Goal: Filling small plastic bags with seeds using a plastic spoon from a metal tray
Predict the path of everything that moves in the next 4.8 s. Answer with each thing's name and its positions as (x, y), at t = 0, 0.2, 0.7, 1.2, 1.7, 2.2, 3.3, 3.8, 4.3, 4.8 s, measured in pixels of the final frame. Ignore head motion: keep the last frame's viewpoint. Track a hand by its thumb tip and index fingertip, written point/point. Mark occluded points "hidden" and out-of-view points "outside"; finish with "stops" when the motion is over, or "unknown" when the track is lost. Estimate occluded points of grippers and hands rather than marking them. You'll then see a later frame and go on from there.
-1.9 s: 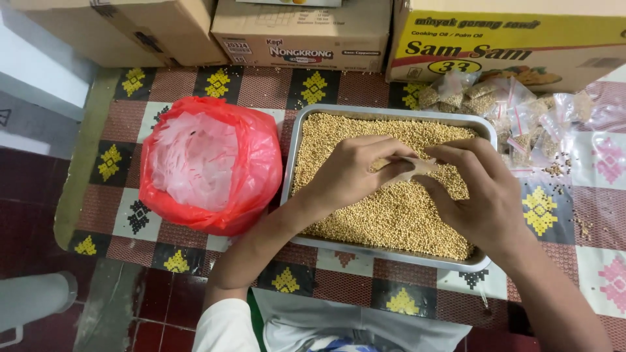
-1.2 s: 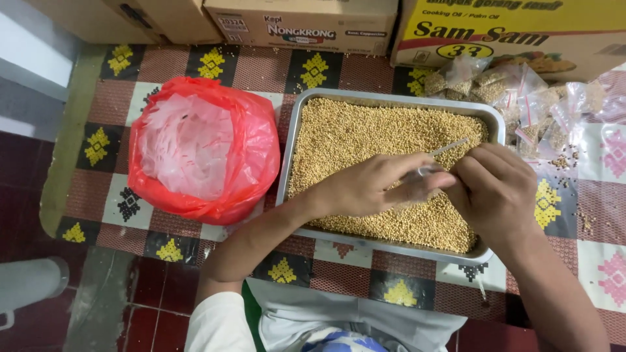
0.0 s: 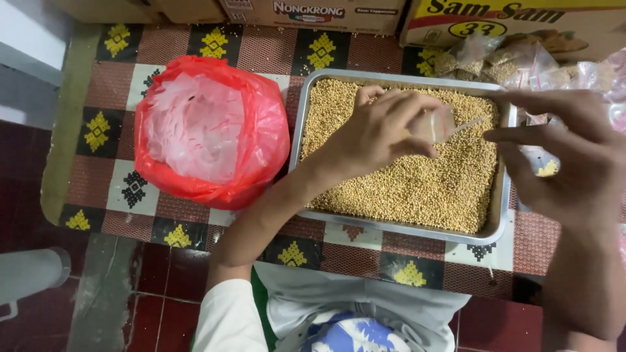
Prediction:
white plastic spoon: (458, 129) (458, 129) (466, 127) (424, 123) (468, 111) (501, 103) hidden hidden (442, 140) (442, 140)
small clear zip bag: (432, 125) (423, 109) (392, 105) (393, 114) (401, 124) (412, 117) (424, 147) (446, 150) (576, 73) hidden
left hand: (438, 156)/(444, 108) (427, 132)/(437, 99) (411, 125)/(408, 85) (403, 132)/(410, 99) (412, 143)/(413, 113) (424, 135)/(426, 99) (438, 155)/(445, 97) (439, 162)/(445, 140) (236, 103)/(224, 102) (221, 138)/(221, 125)
right hand: (495, 147)/(490, 133) (474, 167)/(447, 141) (500, 137)/(489, 126) (452, 127)/(437, 123) (507, 105)/(493, 109) (523, 122)/(521, 123) (438, 139)/(441, 133) (475, 141)/(474, 137) (579, 95)/(582, 93) (472, 154)/(498, 125)

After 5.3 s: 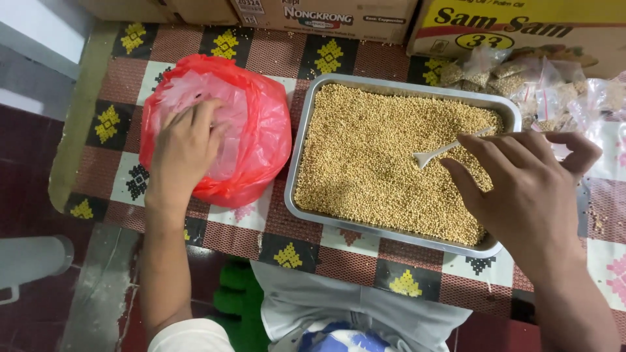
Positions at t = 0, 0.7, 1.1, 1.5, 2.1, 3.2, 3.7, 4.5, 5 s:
white plastic spoon: (446, 148) (446, 148) (446, 148) (446, 148) (446, 148) (446, 148) (432, 150) (405, 157) (462, 136)
small clear zip bag: hidden hidden (431, 131) (436, 148) (442, 127) (414, 129) (397, 114) (395, 122) (393, 138)
left hand: (222, 119)/(218, 104) (431, 125)/(462, 105) (439, 143)/(441, 114) (442, 170)/(446, 151) (415, 116)/(408, 48) (428, 150)/(435, 107) (414, 130)/(415, 96) (403, 134)/(404, 110) (404, 144)/(407, 128)
right hand: (449, 162)/(469, 138) (428, 161)/(427, 147) (442, 129)/(450, 128) (432, 141)/(468, 137) (442, 143)/(451, 130) (434, 141)/(422, 131) (456, 159)/(444, 149) (430, 153)/(412, 158) (491, 139)/(489, 135)

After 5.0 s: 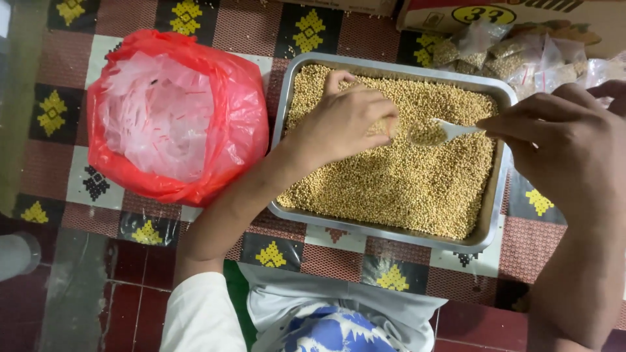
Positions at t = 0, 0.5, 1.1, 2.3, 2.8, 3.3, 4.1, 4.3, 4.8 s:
white plastic spoon: (460, 130) (458, 132) (434, 146) (455, 145) stops
small clear zip bag: (381, 127) (398, 136) (413, 102) hidden hidden hidden hidden hidden hidden
small clear zip bag: hidden hidden hidden hidden hidden (134, 82) (433, 135) (422, 141) (420, 152)
left hand: (394, 134)/(397, 116) (414, 150)/(417, 128) (412, 105)/(438, 75) (279, 100)/(271, 85) (194, 132)/(197, 116) (145, 106)/(145, 92) (457, 163)/(457, 117) (447, 161)/(450, 123) (432, 165)/(440, 152)
right hand: (489, 131)/(487, 126) (488, 143)/(494, 153) (452, 143)/(441, 131) (585, 85)/(593, 78) (602, 99)/(611, 90) unknown

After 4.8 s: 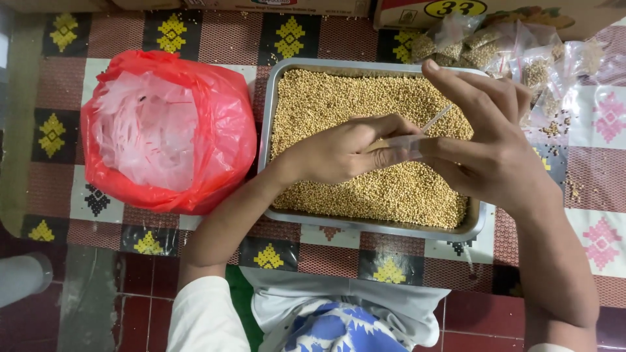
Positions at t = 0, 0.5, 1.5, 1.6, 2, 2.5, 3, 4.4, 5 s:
white plastic spoon: (432, 121) (432, 121) (415, 131) (437, 128) (435, 124) (452, 122) (421, 136) stops
small clear zip bag: (399, 146) (381, 105) (367, 117) (369, 121) (385, 135) (382, 103) (395, 122) (542, 87) hidden
left hand: (410, 158)/(420, 145) (381, 113)/(398, 107) (376, 131)/(376, 104) (378, 134)/(380, 106) (393, 155)/(397, 124) (385, 114)/(396, 99) (386, 119)/(405, 68) (258, 107)/(251, 91) (174, 131)/(176, 118)
right hand: (413, 161)/(427, 151) (443, 146)/(424, 136) (453, 126)/(436, 127) (471, 122)/(459, 124) (467, 120)/(460, 125) (478, 125)/(476, 130) (411, 142)/(423, 107) (545, 82)/(556, 67) (550, 108)/(573, 78)

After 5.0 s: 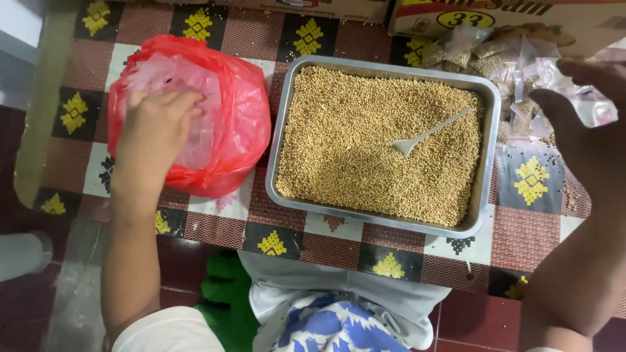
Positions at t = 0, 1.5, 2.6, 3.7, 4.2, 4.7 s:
white plastic spoon: (431, 131) (431, 131) (435, 134) (410, 145) (419, 136) (419, 136)
small clear zip bag: hidden (407, 106) (378, 123) (386, 113) (399, 131) (408, 143)
left hand: (196, 112)/(199, 100) (416, 137)/(418, 93) (382, 141)/(388, 109) (384, 109)/(408, 108) (400, 123)/(423, 78) (415, 143)/(410, 135)
right hand: (549, 114)/(572, 87) (449, 135)/(439, 120) (460, 132)/(447, 134) (444, 145)/(434, 146) (412, 132)/(421, 122) (419, 128)/(423, 128)

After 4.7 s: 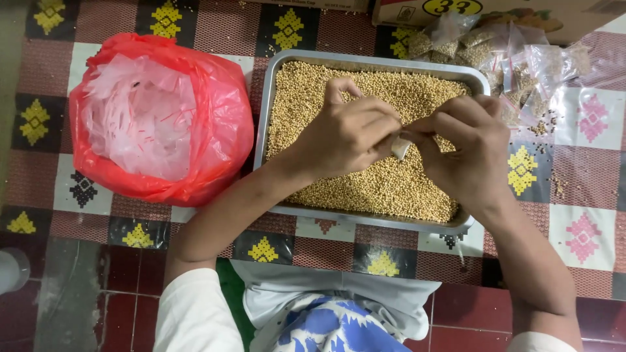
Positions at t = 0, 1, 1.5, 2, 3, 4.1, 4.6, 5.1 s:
white plastic spoon: (403, 149) (403, 149) (403, 149) (403, 149) (403, 149) hidden (410, 141) (390, 146)
small clear zip bag: (399, 143) (458, 110) hidden hidden hidden hidden hidden hidden
small clear zip bag: hidden hidden hidden hidden (401, 114) (401, 156) (351, 117) (356, 119)
left hand: (407, 142)/(400, 133) (354, 159)/(348, 134) (173, 142)/(175, 115) (176, 137)/(169, 119) (408, 143)/(403, 112) (406, 173)/(402, 160) (372, 143)/(379, 98) (370, 142)/(376, 101)
right hand: (410, 127)/(414, 127) (494, 98)/(500, 85) (586, 75)/(581, 69) (601, 94)/(582, 89) (430, 120)/(431, 111) (395, 188)/(392, 164) (441, 147)/(419, 134) (416, 148)/(399, 146)

